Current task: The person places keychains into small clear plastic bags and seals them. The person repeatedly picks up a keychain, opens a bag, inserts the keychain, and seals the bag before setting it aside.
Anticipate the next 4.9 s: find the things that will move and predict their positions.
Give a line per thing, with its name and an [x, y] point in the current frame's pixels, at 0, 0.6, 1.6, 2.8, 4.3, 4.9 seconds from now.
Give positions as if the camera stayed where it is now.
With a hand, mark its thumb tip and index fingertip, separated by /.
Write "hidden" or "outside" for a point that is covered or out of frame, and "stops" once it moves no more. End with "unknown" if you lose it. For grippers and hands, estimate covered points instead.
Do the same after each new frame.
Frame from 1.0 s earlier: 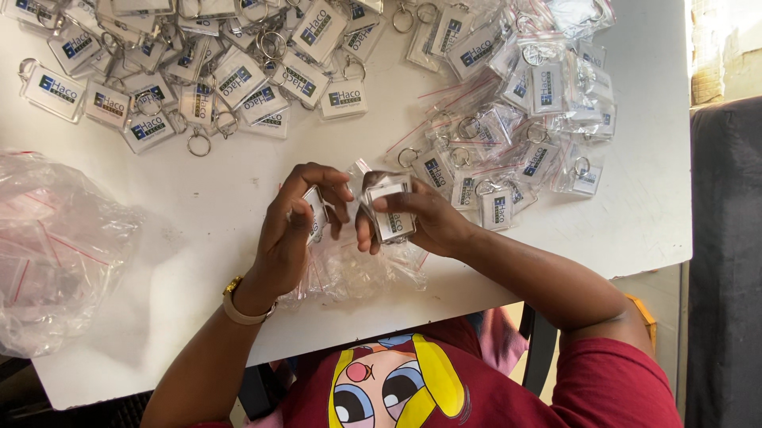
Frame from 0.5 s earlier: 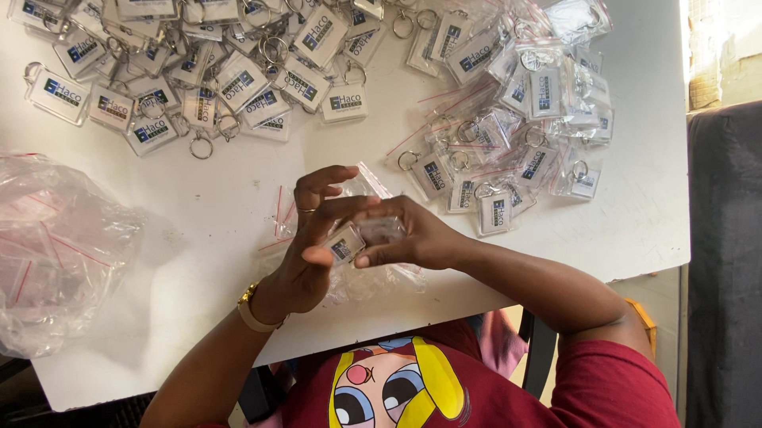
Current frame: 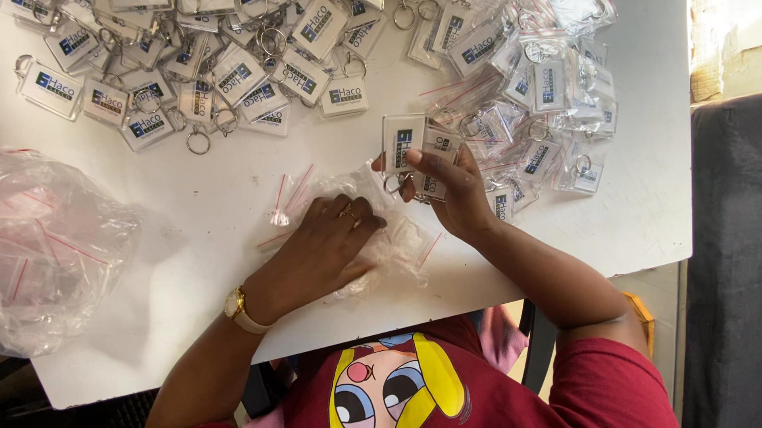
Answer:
bunch of clear Haco keychains: [438, 160] [444, 156] [431, 167] [417, 163] [421, 182] [413, 193]
clear Haco keychain with ring: [402, 144] [410, 142] [398, 163] [385, 165] [371, 189] [374, 200]
small clear zip bag: hidden [333, 186] [349, 192] [325, 190] [353, 196] [352, 201]
left hand: [374, 270]/[377, 227] [340, 188]/[303, 146] [347, 188]/[336, 196] [337, 187]/[340, 190] [348, 198]/[360, 201] [357, 203]/[358, 199]
right hand: [405, 152]/[400, 144] [416, 144]/[412, 139] [377, 188]/[393, 160] [378, 183]/[385, 163] [373, 194]/[389, 174] [369, 207]/[383, 186]

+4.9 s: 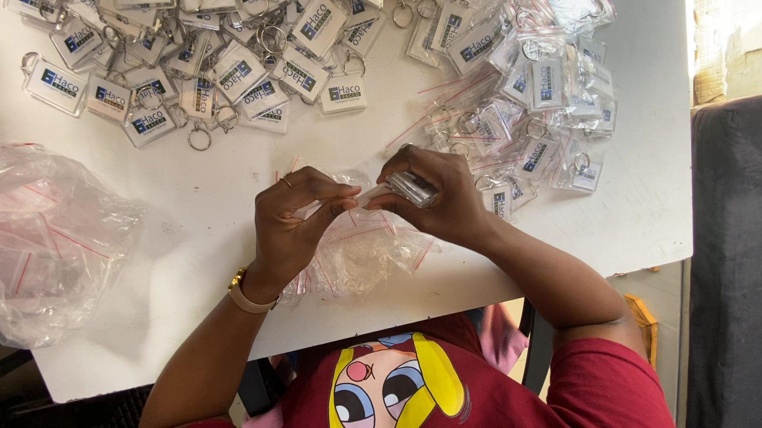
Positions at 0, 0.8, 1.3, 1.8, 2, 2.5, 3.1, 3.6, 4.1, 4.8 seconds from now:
bunch of clear Haco keychains: [412, 189] [408, 190] [408, 203] [405, 209] [401, 212] [439, 216] [446, 210] [425, 203] [407, 220] [404, 219]
clear Haco keychain with ring: [373, 195] [357, 194] [350, 200] [331, 202] [336, 210] [348, 204] [353, 221] [350, 209] [342, 210] [350, 210]
small clear zip bag: [351, 196] [351, 196] [349, 197] [335, 202] [339, 208] [353, 205] [361, 216] [354, 208] [345, 208] [351, 206]
left hand: [356, 199]/[358, 195] [359, 198]/[365, 186] [345, 191]/[350, 195] [300, 196]/[315, 200] [307, 196]/[321, 203] [343, 199]/[342, 203] [340, 223]/[339, 224] [334, 204]/[335, 209] [324, 201]/[326, 205] [340, 200]/[343, 205]
right hand: [368, 203]/[382, 181] [371, 193]/[392, 168] [365, 205]/[387, 184] [362, 219]/[368, 195] [361, 223]/[362, 202] [395, 210]/[398, 202] [387, 208]/[405, 201] [373, 206]/[379, 193] [366, 210]/[359, 204] [374, 204]/[357, 204]

